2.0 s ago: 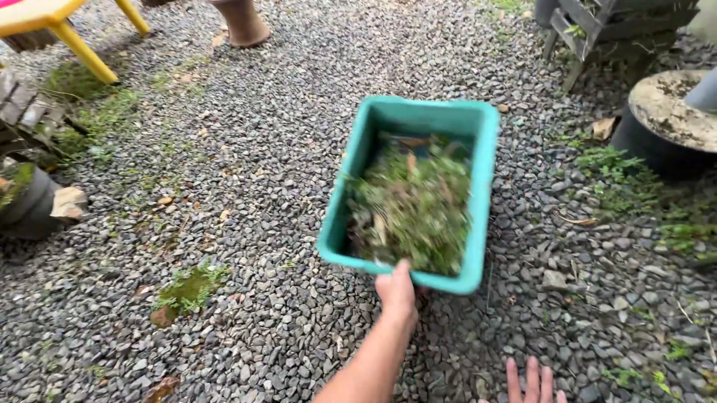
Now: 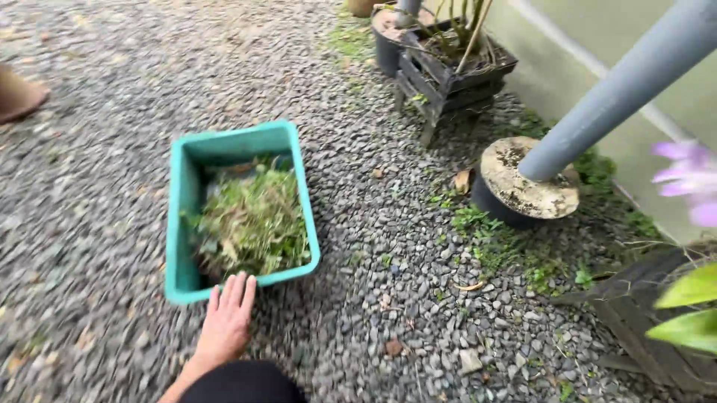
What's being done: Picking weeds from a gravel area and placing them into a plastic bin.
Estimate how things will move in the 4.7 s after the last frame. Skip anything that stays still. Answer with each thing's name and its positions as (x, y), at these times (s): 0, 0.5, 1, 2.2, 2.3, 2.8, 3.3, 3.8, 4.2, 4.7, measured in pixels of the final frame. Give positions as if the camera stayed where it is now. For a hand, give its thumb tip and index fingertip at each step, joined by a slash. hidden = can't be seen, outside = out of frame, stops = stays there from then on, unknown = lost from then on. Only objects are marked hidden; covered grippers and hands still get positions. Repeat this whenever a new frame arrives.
teal plastic bin: (241, 210) (212, 177) (205, 188) stops
small bunch of weed sprigs: hidden hidden (303, 296) (303, 296) (303, 296) (303, 296) (341, 278) (343, 288) (352, 286) (353, 272)
left hand: (242, 314)/(250, 276) (231, 264)/(234, 233) (145, 384)/(156, 354) (230, 302)/(223, 263) (240, 263)/(239, 221) (267, 259)/(275, 248) (259, 261)/(273, 247) (255, 262)/(271, 245) (251, 265)/(270, 243) (248, 264)/(265, 240)

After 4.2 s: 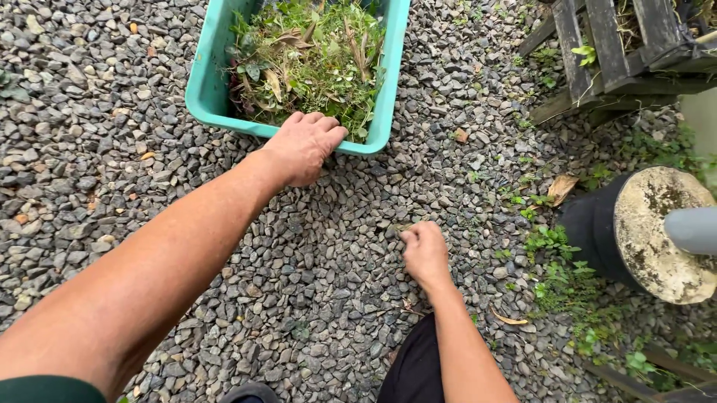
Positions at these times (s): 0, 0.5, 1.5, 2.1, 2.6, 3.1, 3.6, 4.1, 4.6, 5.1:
small bunch of weed sprigs: (404, 229) (415, 218) hidden (462, 242) (500, 193) (485, 165) (518, 185) (484, 205) (528, 205) (515, 188)
left hand: (309, 158)/(340, 139) (305, 156)/(335, 132) (303, 145)/(336, 114) (365, 230)/(399, 199) (422, 255)/(425, 218) (425, 251)/(429, 214) stops
right hand: (407, 234)/(411, 236) (409, 226)/(418, 224) (420, 255)/(419, 243) (442, 237)/(447, 239) (488, 192)/(501, 173) (485, 165)/(485, 162) (526, 182)/(521, 175) (473, 203)/(479, 205) (519, 202)/(525, 203) (517, 191)/(519, 192)

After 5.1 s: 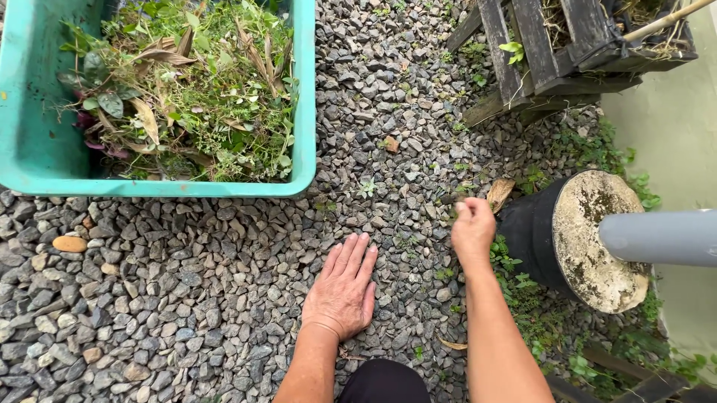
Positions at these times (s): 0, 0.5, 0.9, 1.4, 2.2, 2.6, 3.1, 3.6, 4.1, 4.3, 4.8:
large dry tan leaf: (500, 193) (500, 193) (500, 193) (460, 167) (368, 109) (166, 86) stops
small bunch of weed sprigs: (457, 203) (457, 207) (456, 184) (454, 139) hidden hidden hidden hidden hidden hidden hidden
right hand: (460, 205)/(462, 205) (449, 211)/(463, 204) (457, 208)/(463, 210) (446, 155)/(448, 147) (439, 162)/(436, 138) (403, 249)/(412, 236) (412, 253)/(413, 239) (412, 272)/(429, 258) (409, 255)/(417, 241) (413, 250)/(417, 247) (426, 237)/(431, 226)

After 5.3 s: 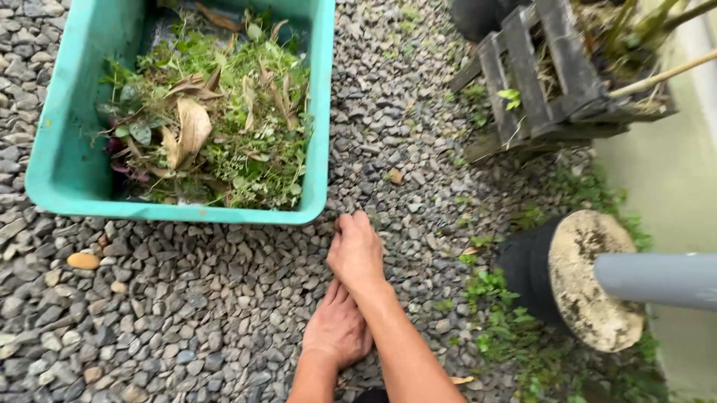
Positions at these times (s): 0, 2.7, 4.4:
teal plastic bin: (193, 92) (166, 30) (328, 133)
left hand: (372, 322)/(370, 283) (254, 323)/(285, 298) (424, 205)/(446, 183)
right hand: (338, 235)/(339, 228) (293, 300)/(314, 258) (531, 334)/(531, 327)

